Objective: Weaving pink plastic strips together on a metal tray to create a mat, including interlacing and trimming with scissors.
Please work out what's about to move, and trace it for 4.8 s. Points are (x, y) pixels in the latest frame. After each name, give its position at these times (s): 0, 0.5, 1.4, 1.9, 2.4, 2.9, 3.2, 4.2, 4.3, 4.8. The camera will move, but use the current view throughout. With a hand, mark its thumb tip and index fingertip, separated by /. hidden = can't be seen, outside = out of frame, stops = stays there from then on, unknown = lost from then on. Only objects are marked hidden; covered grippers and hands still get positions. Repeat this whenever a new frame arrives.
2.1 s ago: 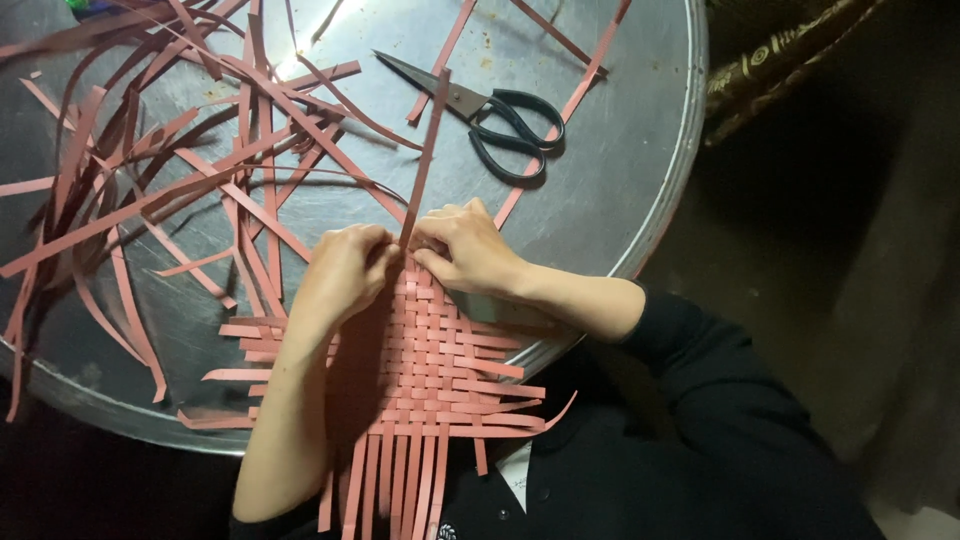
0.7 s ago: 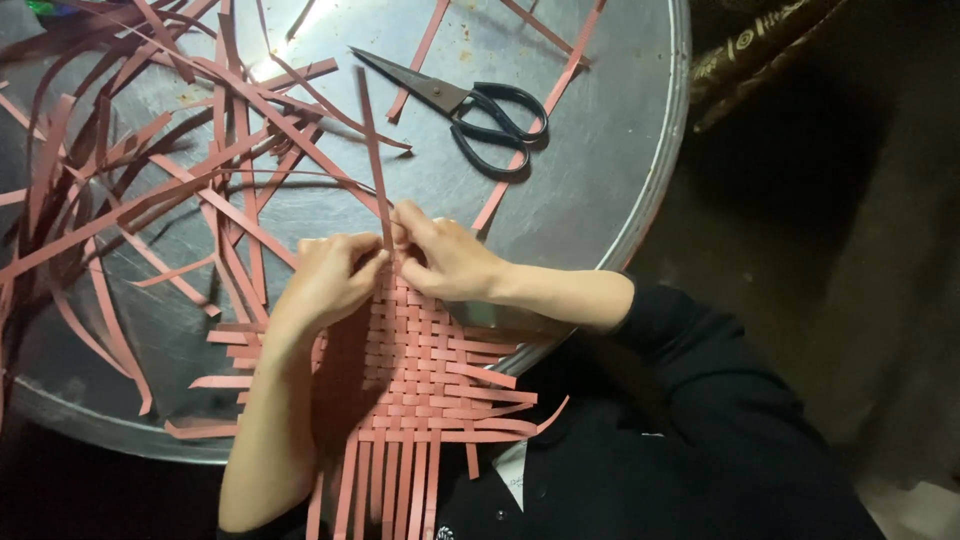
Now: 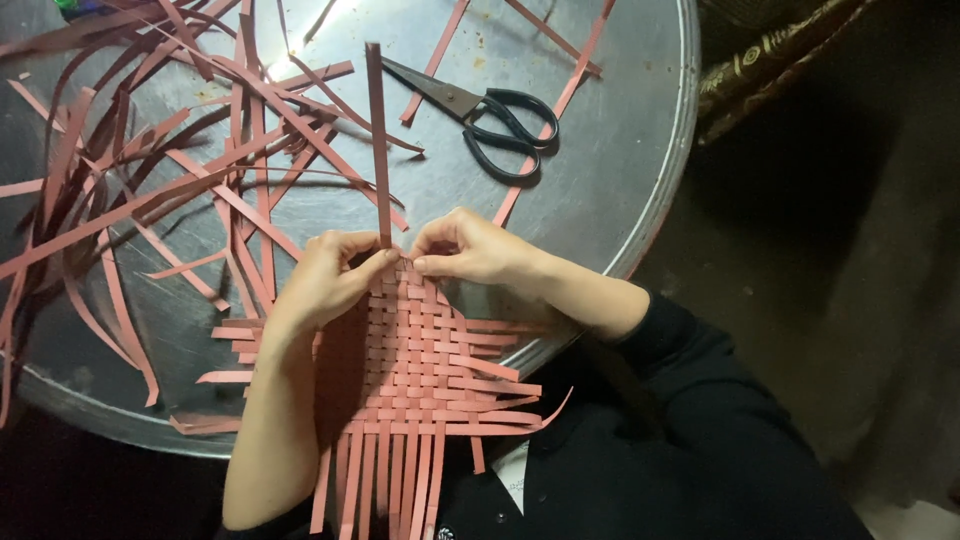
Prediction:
left hand: (393, 256)/(401, 264) (392, 255)/(403, 261) (374, 276)/(397, 257) (381, 288)/(393, 275) (378, 281)/(385, 277) (383, 277)/(388, 271) (388, 287)/(385, 274) (375, 274)/(391, 268) stops
right hand: (409, 269)/(412, 270) (406, 266)/(402, 272) (405, 268)/(402, 269) (404, 266)/(402, 266) (409, 268)/(396, 262) (397, 275)/(390, 272) (403, 274)/(397, 262) (401, 284)/(405, 264) (399, 284)/(406, 268) (403, 283)/(416, 266)

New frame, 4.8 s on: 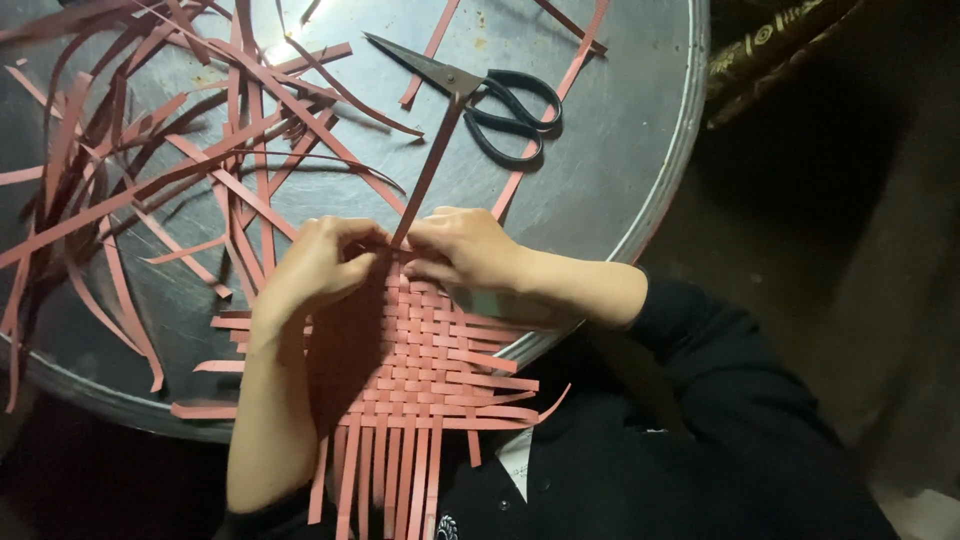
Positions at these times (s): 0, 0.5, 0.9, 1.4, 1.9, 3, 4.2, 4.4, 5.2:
pink woven mat: (391, 351) (389, 355) (395, 352) (367, 298) (201, 183) (351, 204) (342, 194) stops
left hand: (375, 263)/(394, 251) (384, 266)/(398, 253) (394, 266)/(396, 258) (304, 200)/(333, 197) (358, 346)/(327, 259) (408, 307)/(410, 304) (389, 299)/(394, 303) (391, 308)/(389, 290) (421, 322)/(376, 256)
right hand: (402, 269)/(416, 252) (400, 252)/(401, 244) (406, 260)/(405, 252) (414, 270)/(405, 267) (385, 155)/(339, 126) (444, 378)/(424, 356) (440, 319)/(424, 323) (413, 291)/(371, 253) (370, 257)/(382, 239)

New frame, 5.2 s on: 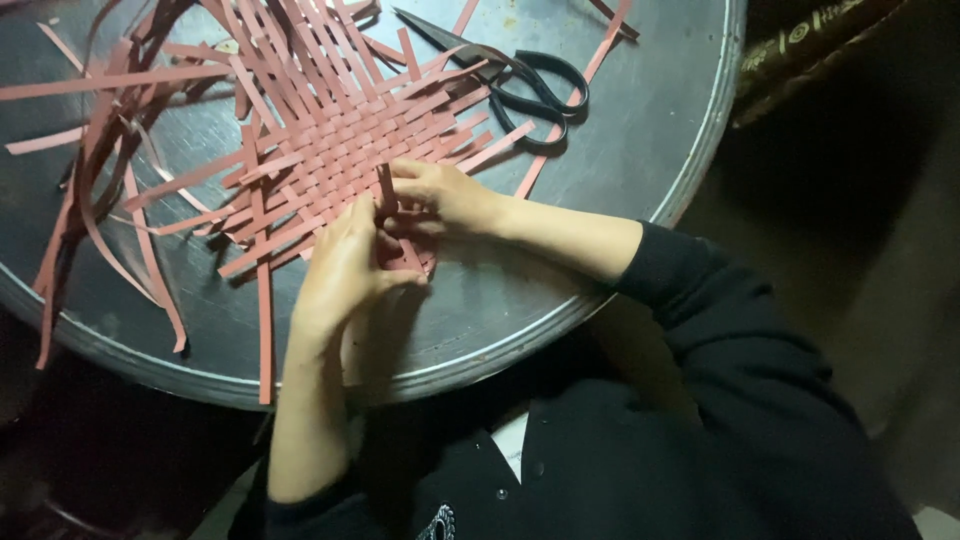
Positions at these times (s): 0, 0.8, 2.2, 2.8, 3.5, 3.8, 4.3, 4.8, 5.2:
black-handled scissors: (502, 67) (502, 67) (586, 232) (534, 266) (522, 259) (517, 257) (518, 252) (519, 250) (534, 222)
left hand: (425, 296)/(385, 229) (418, 268)/(383, 241) (423, 262)/(405, 246) (417, 266)/(398, 257) (419, 267)/(375, 248) (421, 270)/(360, 222) (428, 268)/(365, 215) (426, 268)/(369, 201) (429, 266)/(375, 201)
right hand: (379, 228)/(391, 211) (393, 242)/(388, 226) (594, 260)/(594, 250) (522, 296)/(578, 285) (507, 296)/(569, 282) (501, 294)/(563, 278) (502, 281)/(573, 276) (511, 275)/(574, 265) (536, 256)/(563, 241)

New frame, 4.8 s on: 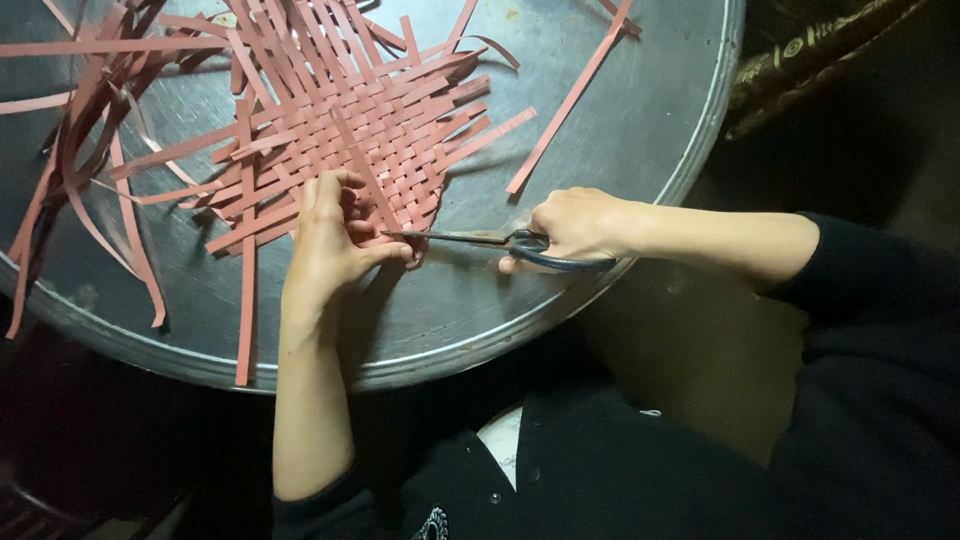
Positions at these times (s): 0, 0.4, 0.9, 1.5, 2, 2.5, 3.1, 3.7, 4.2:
pink woven mat: (355, 147) (353, 148) (356, 141) (362, 130) (364, 128) (371, 119) stops
black-handled scissors: (507, 241) (523, 214) (589, 51) (570, 34) stops
left hand: (412, 256)/(358, 184) (415, 254)/(364, 185) (411, 250)/(377, 197) (434, 233)/(395, 185) (414, 229)/(406, 202) (411, 236)/(425, 202) stops
right hand: (498, 266)/(561, 260) (523, 248)/(551, 236) (582, 90)/(632, 58) (464, 165)/(462, 163) (422, 241)/(421, 226) (422, 231)/(422, 236) (420, 229)/(426, 242) (425, 237)/(437, 245) (416, 235)/(430, 244)

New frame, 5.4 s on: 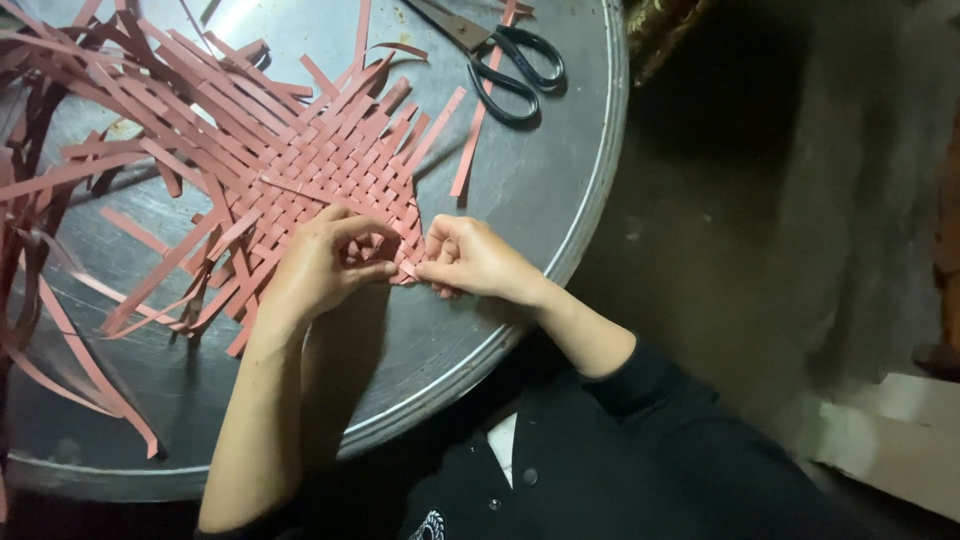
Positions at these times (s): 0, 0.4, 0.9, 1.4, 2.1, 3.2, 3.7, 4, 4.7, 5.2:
pink woven mat: (321, 177) (323, 180) (324, 179) (322, 179) (323, 181) (323, 181) (321, 188) (322, 186) (322, 180) (359, 131)
left hand: (396, 273)/(398, 235) (398, 275)/(398, 238) (396, 273)/(396, 237) (403, 275)/(394, 237) (415, 275)/(389, 241) (413, 255)/(390, 244) (408, 260)/(387, 254) (414, 262)/(387, 250) (365, 224)/(344, 177) (338, 198)/(346, 205)
right hand: (415, 272)/(426, 261) (415, 271)/(427, 264) (416, 271)/(421, 260) (426, 264)/(424, 259) (435, 266)/(432, 262) (416, 264)/(420, 264) (433, 224)/(428, 223) (410, 223)/(416, 198) (401, 219)/(400, 197) (467, 165)/(467, 131)

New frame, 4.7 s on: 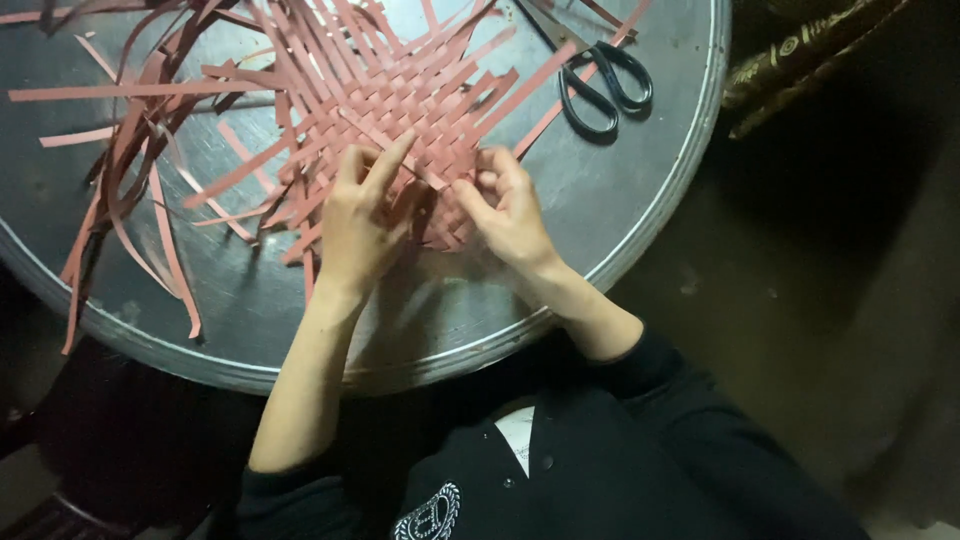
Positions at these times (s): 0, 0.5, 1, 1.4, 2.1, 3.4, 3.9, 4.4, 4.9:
pink woven mat: (393, 135) (430, 95) (391, 145) (405, 200) (401, 216) (411, 219) (407, 232) (423, 240) (425, 241)
left hand: (418, 184)/(412, 137) (399, 151)/(404, 159) (361, 204)/(385, 207) (320, 222)/(360, 221) (202, 293)/(167, 246) (400, 177)/(397, 138) (406, 180)/(400, 153) (423, 192)/(425, 166) (433, 189)/(433, 174)
right hand: (451, 188)/(455, 169) (512, 147)/(520, 116) (444, 334)/(432, 247) (424, 300)/(387, 284) (410, 294)/(385, 280) (480, 165)/(463, 157) (471, 182)/(451, 181) (471, 185)/(458, 174) (471, 190)/(464, 171)

